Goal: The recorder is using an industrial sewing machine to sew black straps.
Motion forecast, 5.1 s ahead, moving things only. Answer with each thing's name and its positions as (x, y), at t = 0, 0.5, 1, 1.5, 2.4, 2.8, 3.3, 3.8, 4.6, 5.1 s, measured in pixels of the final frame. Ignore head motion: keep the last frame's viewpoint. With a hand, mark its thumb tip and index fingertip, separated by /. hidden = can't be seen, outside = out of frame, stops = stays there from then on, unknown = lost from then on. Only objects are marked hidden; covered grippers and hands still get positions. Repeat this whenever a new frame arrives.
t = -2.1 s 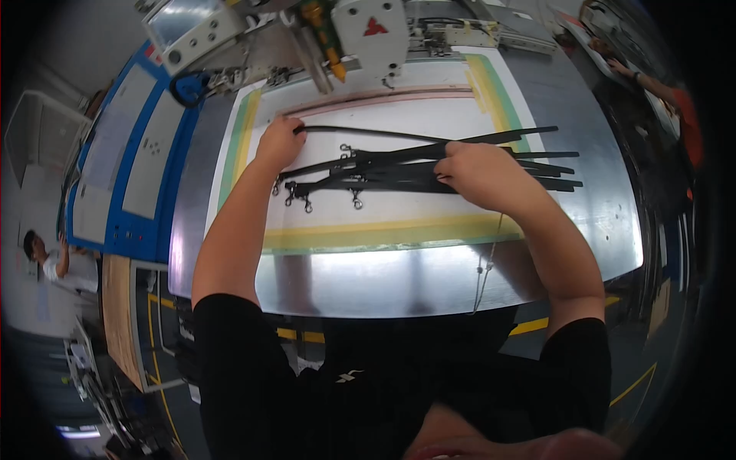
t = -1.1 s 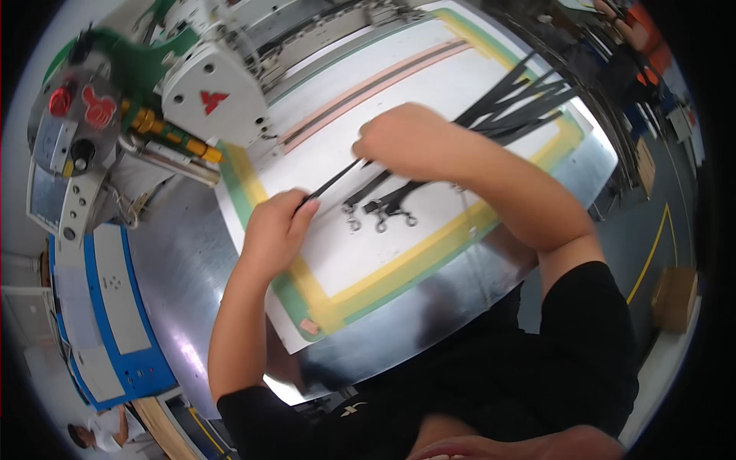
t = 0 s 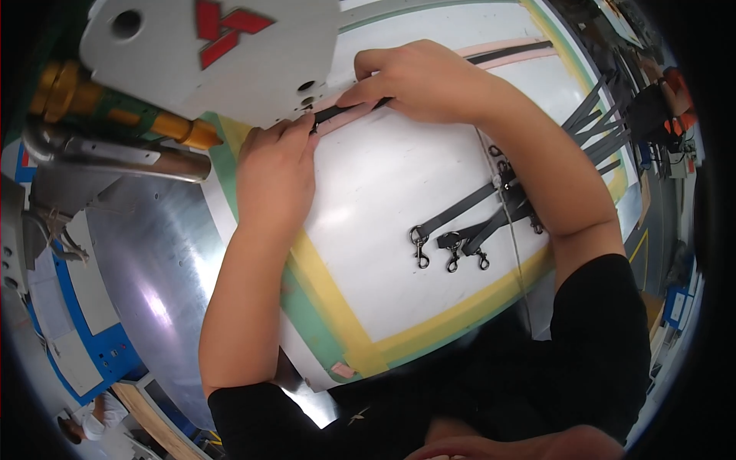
black strap with metal clasp: (474, 60) (464, 61) (467, 62) (453, 59) (420, 69) (437, 64) stops
black thread snips on a cord: (382, 103) (372, 112) (370, 111) (364, 108) hidden hidden hidden hidden (358, 135) (358, 139)
left hand: (310, 137)/(310, 115) (297, 140)/(312, 121) (297, 145)/(316, 121) (294, 151)/(314, 115) (293, 153)/(311, 113) (291, 156)/(307, 115) (291, 154)/(309, 115) (283, 161)/(300, 120) (310, 140)/(316, 109) (316, 162)/(315, 128)
right hand: (386, 92)/(354, 99) (372, 100)/(346, 108) (372, 100)/(346, 112) (372, 97)/(356, 104) (477, 56)/(489, 27) (538, 45)/(554, 42) (550, 57)/(540, 44) (550, 56)/(541, 43) (382, 119)/(368, 113) (376, 123)/(352, 110)

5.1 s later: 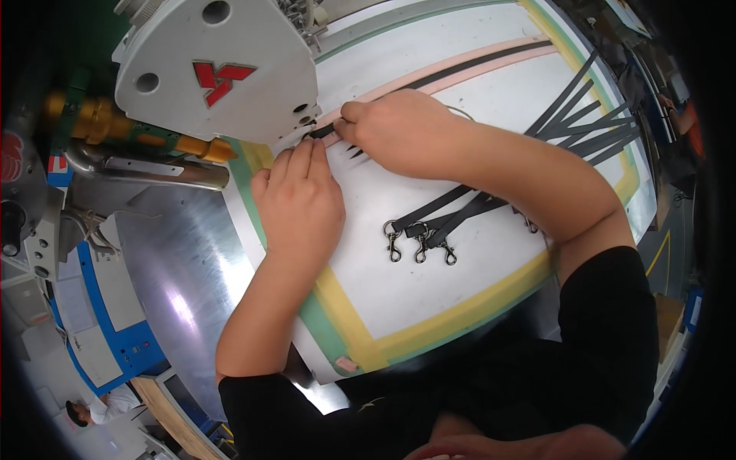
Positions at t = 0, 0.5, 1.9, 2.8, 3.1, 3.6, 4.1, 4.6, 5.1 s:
black strap with metal clasp: (428, 79) (430, 79) (432, 78) (432, 76) (436, 76) (442, 71) (447, 67) (399, 85) (418, 75)
black thread snips on a cord: (357, 151) (354, 145) (354, 142) (356, 142) (352, 146) (353, 124) hidden hidden hidden
left hand: (319, 172)/(317, 142) (322, 178)/(316, 154) (344, 169)/(310, 132) (339, 166)/(310, 131) (344, 164)/(317, 135) (338, 157)/(310, 131) (356, 150)/(322, 121) (363, 151)/(315, 130) (388, 133)/(341, 114)
right hand: (371, 136)/(351, 125) (366, 133)/(354, 126) (369, 129)/(356, 124) (368, 130)/(352, 122) (363, 137)/(359, 125) (373, 119)/(356, 114) (387, 112)/(368, 103) (428, 96)/(394, 90) (468, 81)/(434, 73)

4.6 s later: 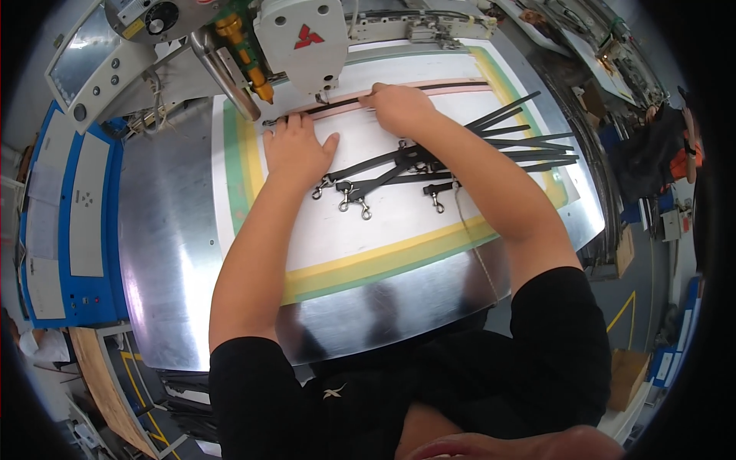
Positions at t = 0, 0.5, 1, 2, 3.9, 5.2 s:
black strap with metal clasp: (368, 98) (385, 93) (384, 93) (375, 95) (392, 92) (390, 90)
left hand: (333, 136)/(305, 117) (353, 127)/(325, 110) (371, 123)/(345, 103) (427, 114)/(396, 94) (458, 112)/(428, 92) (285, 133)/(263, 122)
right hand: (387, 109)/(366, 103) (419, 104)/(397, 97) (412, 105)/(392, 98) (451, 99)/(434, 93) (482, 101)/(463, 89) (474, 92)/(465, 81)

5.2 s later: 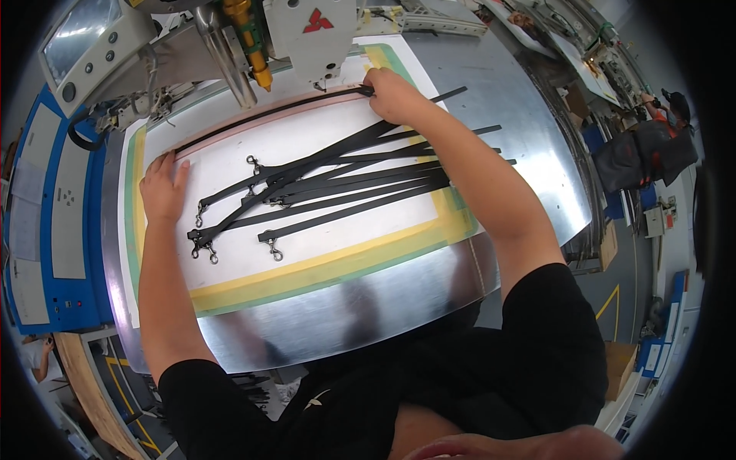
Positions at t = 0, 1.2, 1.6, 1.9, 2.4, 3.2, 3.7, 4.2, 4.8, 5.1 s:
black strap with metal clasp: (267, 113) (255, 117) (259, 114) (256, 117) (277, 106) (305, 95) (303, 97) (299, 99) stops
bunch of black straps with clasps: (333, 178) (333, 178) (333, 178) (333, 178) (364, 168) (298, 195) stops
black thread snips on a cord: hidden hidden hidden hidden hidden hidden (264, 133) (252, 134) stops
left hand: (184, 164)/(171, 153) (185, 161)/(170, 152) (188, 163)/(172, 153) (196, 160)/(180, 150) (197, 177)/(188, 155) (249, 151)/(238, 120) (222, 153)/(217, 131) stops
right hand: (376, 97)/(369, 85) (379, 98)/(361, 88) (372, 102)/(358, 97) (372, 102)/(362, 95) (377, 203)/(366, 147) (285, 185)/(284, 156) (265, 128)/(254, 125) (260, 127)/(246, 125) stops

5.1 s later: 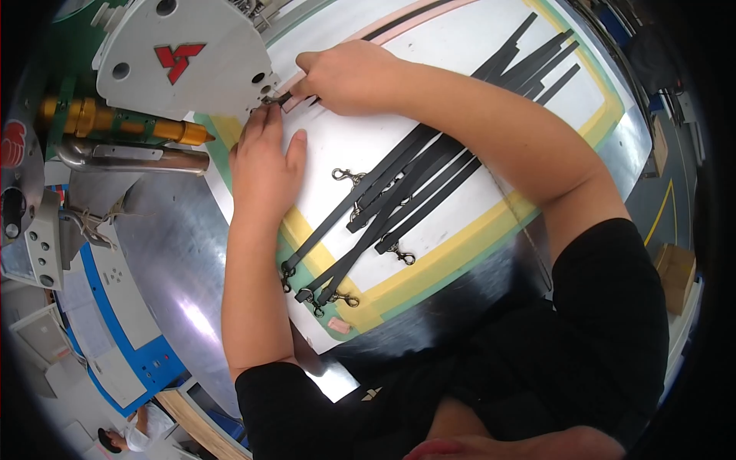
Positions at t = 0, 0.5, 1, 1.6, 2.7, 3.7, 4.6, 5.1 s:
black strap with metal clasp: (373, 36) (371, 36) (385, 27) (388, 25) (398, 20) (380, 30) (341, 52) (310, 76)
left hand: (297, 134)/(272, 107) (297, 134)/(272, 106) (306, 128)/(272, 106) (311, 123)/(273, 101) (350, 97)/(307, 78) (402, 65)/(350, 49) (371, 80)/(321, 69) (400, 68)/(347, 52)
right hand: (329, 89)/(302, 95) (329, 90)/(303, 94) (324, 94)/(307, 101) (332, 83)/(306, 87) (372, 57)/(347, 60) (427, 30)/(393, 31) (464, 13)/(430, 10) (441, 26)/(418, 26)

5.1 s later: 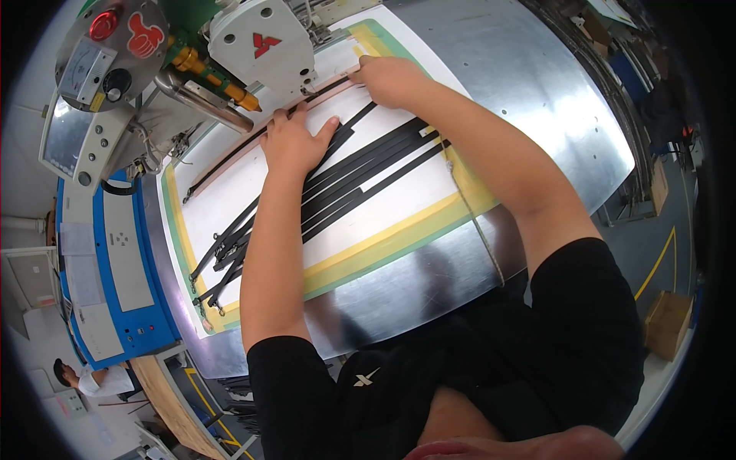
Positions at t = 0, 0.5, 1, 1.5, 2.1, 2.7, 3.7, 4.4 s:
black strap with metal clasp: (265, 128) (246, 142) (234, 153) (254, 137) (245, 147) (258, 219) (217, 232) (341, 127)
black thread snips on a cord: hidden hidden hidden (352, 106) (339, 111) (336, 108) (341, 291) (478, 112)
left hand: (335, 122)/(302, 106) (339, 118)/(306, 101) (330, 126)/(297, 109) (193, 186)/(181, 186) (167, 202)/(168, 218) (203, 324)/(215, 336) (199, 302)/(185, 289) (264, 264)/(222, 244)
right hand: (377, 83)/(361, 83) (355, 98)/(338, 95) (351, 98)/(332, 95) (358, 97)/(334, 93) (352, 106)/(333, 103) (344, 114)/(337, 100) (317, 328)/(282, 287) (422, 59)/(330, 53)

